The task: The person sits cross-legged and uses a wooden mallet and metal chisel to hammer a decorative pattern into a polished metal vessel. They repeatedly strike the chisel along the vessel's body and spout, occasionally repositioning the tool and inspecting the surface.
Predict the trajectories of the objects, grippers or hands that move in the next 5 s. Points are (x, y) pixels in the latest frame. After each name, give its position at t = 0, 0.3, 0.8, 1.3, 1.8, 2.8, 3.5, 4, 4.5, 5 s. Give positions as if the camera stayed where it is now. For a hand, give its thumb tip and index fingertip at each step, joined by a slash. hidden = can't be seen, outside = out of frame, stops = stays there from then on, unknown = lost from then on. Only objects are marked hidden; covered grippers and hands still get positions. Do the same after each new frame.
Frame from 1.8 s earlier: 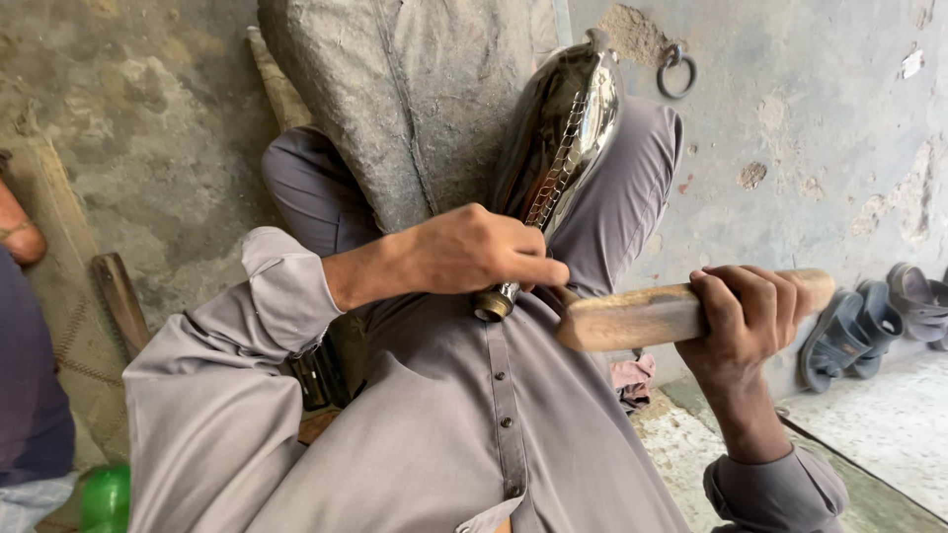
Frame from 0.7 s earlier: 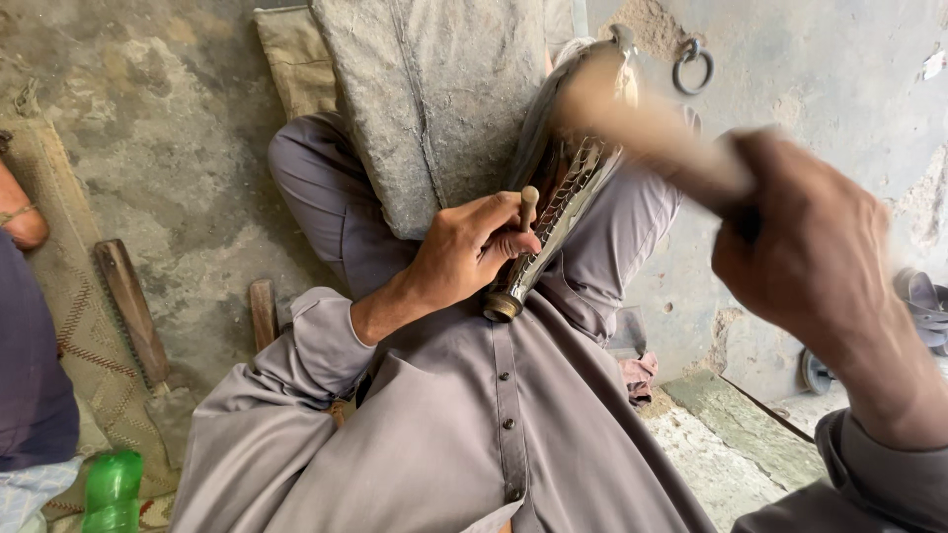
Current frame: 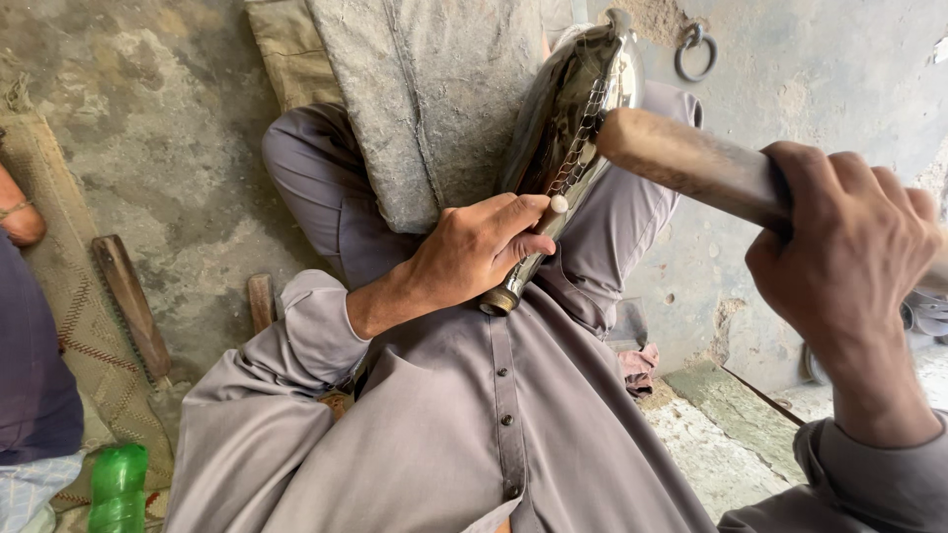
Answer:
wooden mallet: (763, 192) (769, 214) (721, 327) (706, 233) (735, 326) (699, 186) (693, 187) (740, 184) (773, 231) (709, 230)
small metal chisel: (551, 218) (554, 229) (550, 260) (559, 234) (566, 286) (516, 221) (514, 234) (553, 229) (567, 268) (527, 232)
left hand: (555, 250)/(556, 203) (551, 259)/(563, 211) (544, 270)/(554, 264) (550, 259)/(571, 219) (544, 272)/(574, 273) (532, 243)/(526, 223) (530, 257)/(519, 231) (553, 264)/(559, 214) (547, 273)/(570, 253) (528, 263)/(535, 222)
right hand: (771, 202)/(773, 174) (727, 250)/(756, 219) (696, 288)/(728, 290) (733, 237)/(733, 214) (710, 265)/(747, 258) (731, 193)/(722, 164) (736, 203)/(728, 173) (752, 212)/(763, 174) (709, 261)/(722, 245) (728, 268)/(734, 240)

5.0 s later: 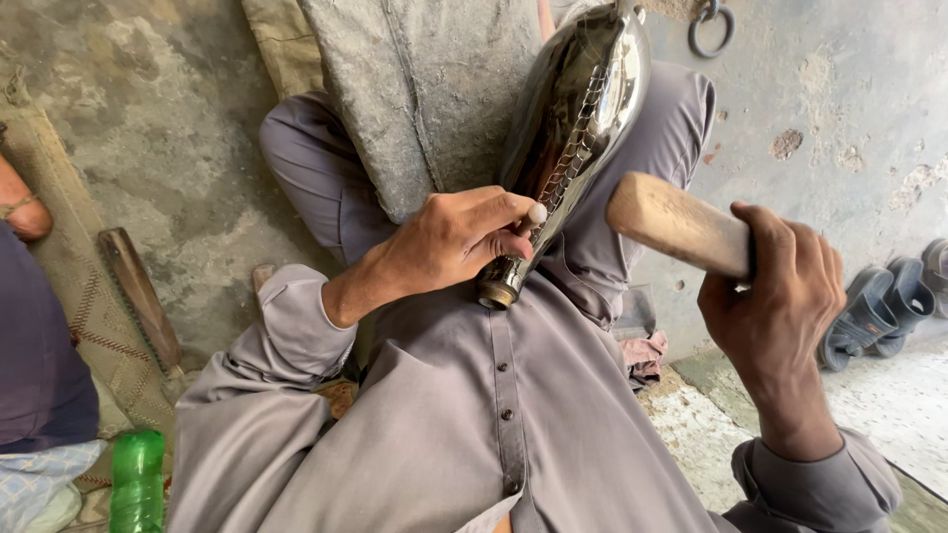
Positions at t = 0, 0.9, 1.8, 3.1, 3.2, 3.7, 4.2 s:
wooden mallet: (711, 240) (689, 168) (744, 191) (714, 244) (694, 242) stops
small metal chisel: (530, 221) (518, 208) (473, 192) (445, 169) (475, 170) (486, 133) (479, 206)
polished metal vessel: (578, 130) (578, 130) (578, 130) (578, 130) (578, 130) (556, 145) (562, 147)
left hand: (532, 253)/(539, 211) (531, 246)/(520, 208) (503, 219)/(488, 206) (462, 186)/(457, 164) (485, 192)/(472, 146) (539, 179)/(480, 72) (513, 226)/(493, 157)
right hand: (740, 254)/(747, 226) (732, 188)/(730, 182) (749, 222)/(754, 195) (659, 244)/(679, 242) (663, 248)/(682, 241) (688, 365)/(715, 348) (651, 40)/(547, 22)

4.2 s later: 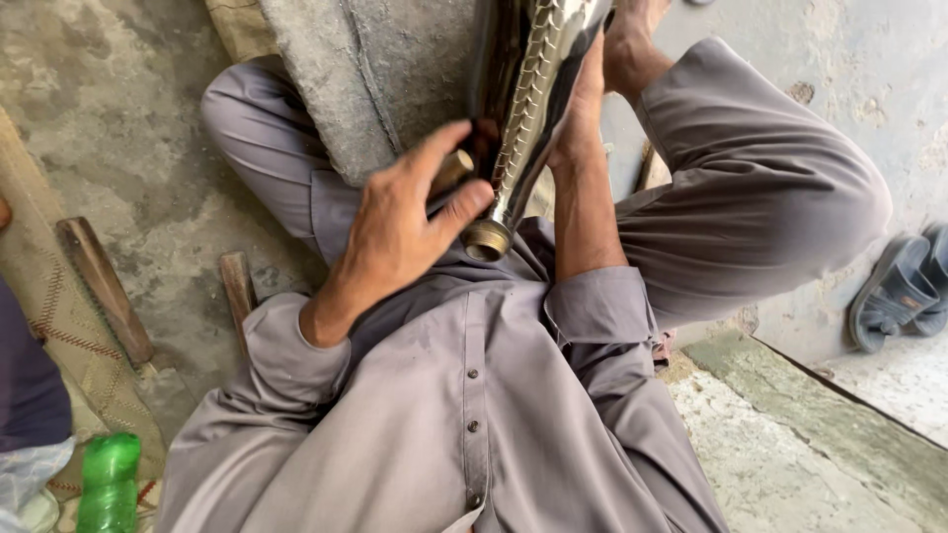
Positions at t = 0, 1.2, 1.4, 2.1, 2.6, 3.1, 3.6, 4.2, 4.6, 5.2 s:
small metal chisel: (450, 172) (467, 177) (466, 197) (621, 65) hidden hidden hidden (596, 161) (635, 165) (569, 167)
polished metal vessel: (530, 89) (421, 57) (404, 52) (404, 52) (426, 73) outside (475, 17) stops
reddish sharpening stone: hidden hidden hidden outside outside outside (438, 44) (509, 120) (508, 107) (508, 87)
left hand: (488, 191)/(465, 118) (490, 175)/(485, 181) (476, 207)/(472, 198) outside unknown

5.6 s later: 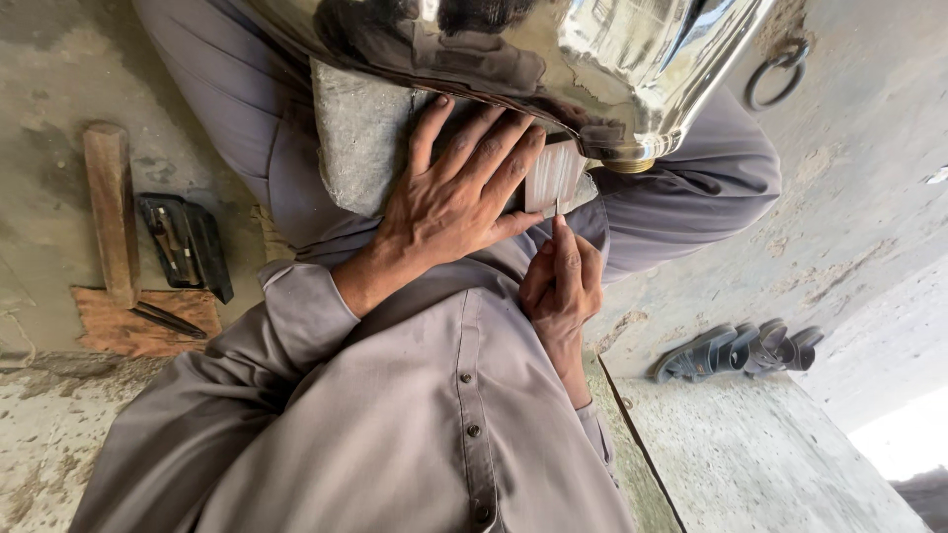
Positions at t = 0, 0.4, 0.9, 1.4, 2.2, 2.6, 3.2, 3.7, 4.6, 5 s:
small metal chisel: (558, 216) (560, 216) (579, 192) (582, 210) (603, 170) (600, 178) (614, 165) (598, 213) (616, 196) (596, 224)
left hand: (542, 220)/(529, 134) (545, 221)/(536, 136) (552, 216)/(546, 129) (565, 210)/(554, 120) (576, 211)/(562, 123) (575, 212)/(559, 124) (581, 209)/(570, 123) (583, 211)/(573, 120) (573, 214)/(559, 125) (571, 222)/(557, 135)
right hand: (555, 237)/(564, 216) (564, 224)/(567, 210) (582, 205)/(582, 195) (584, 204)/(586, 191) (598, 196)/(598, 188) (599, 202)/(599, 189) (608, 196)/(605, 188) (607, 203)/(610, 195) (602, 182)/(611, 170) (595, 235)/(606, 211)

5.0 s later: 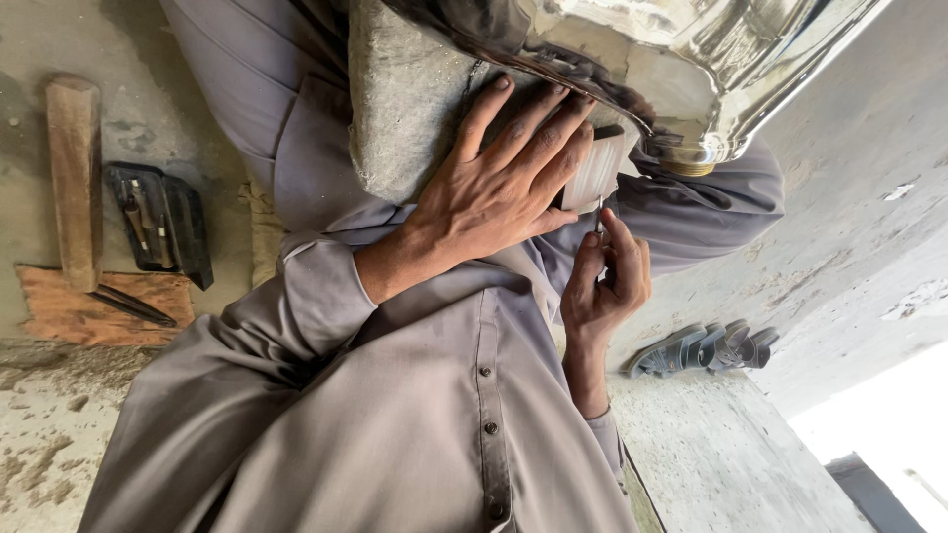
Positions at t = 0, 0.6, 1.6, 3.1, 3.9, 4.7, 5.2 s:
small metal chisel: (600, 222) (599, 216) (565, 228) (581, 208) (582, 216) (604, 174) (605, 203)
left hand: (577, 219)/(572, 130) (582, 226)/(581, 137) (561, 234)/(567, 139) (567, 223)/(571, 137) (572, 215)/(582, 129) (572, 210)/(577, 127) (580, 212)/(592, 121)
right hand: (598, 234)/(611, 210) (597, 239)/(603, 217) (562, 243)/(575, 223) (586, 224)/(582, 217) (594, 210)/(593, 213) (603, 200)/(602, 203) (606, 200)/(604, 205)

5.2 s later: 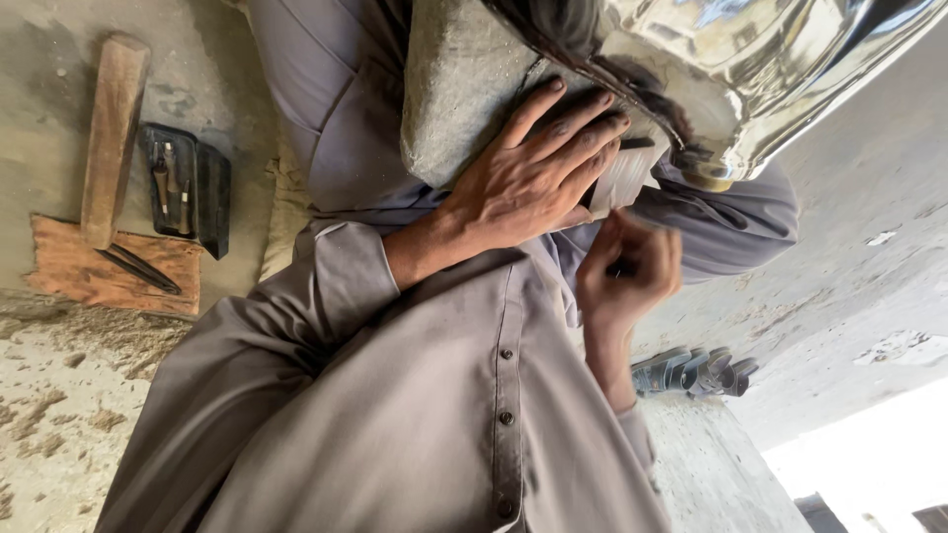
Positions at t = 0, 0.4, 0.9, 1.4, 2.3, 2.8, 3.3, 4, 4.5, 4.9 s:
small metal chisel: (615, 215) (626, 177) (603, 237) (586, 242) (554, 251) (565, 228) (575, 209) (571, 217) (573, 215) (585, 195)
left hand: (588, 222)/(610, 137) (591, 216)/(607, 138) (590, 263)/(620, 153) (594, 268)/(607, 239) (581, 241)/(587, 230) (573, 246)/(585, 232) (552, 175)/(568, 127) (552, 208)/(564, 127) (556, 211)/(576, 128) (558, 205)/(582, 119)
right hand: (617, 213)/(613, 217) (620, 214)/(617, 208) (612, 242)/(604, 225) (574, 258)/(565, 232) (556, 255)/(547, 227) (549, 255)/(547, 222) (565, 204)/(589, 188) (566, 234)/(581, 213) (573, 230)/(580, 219) (589, 208)/(591, 194)

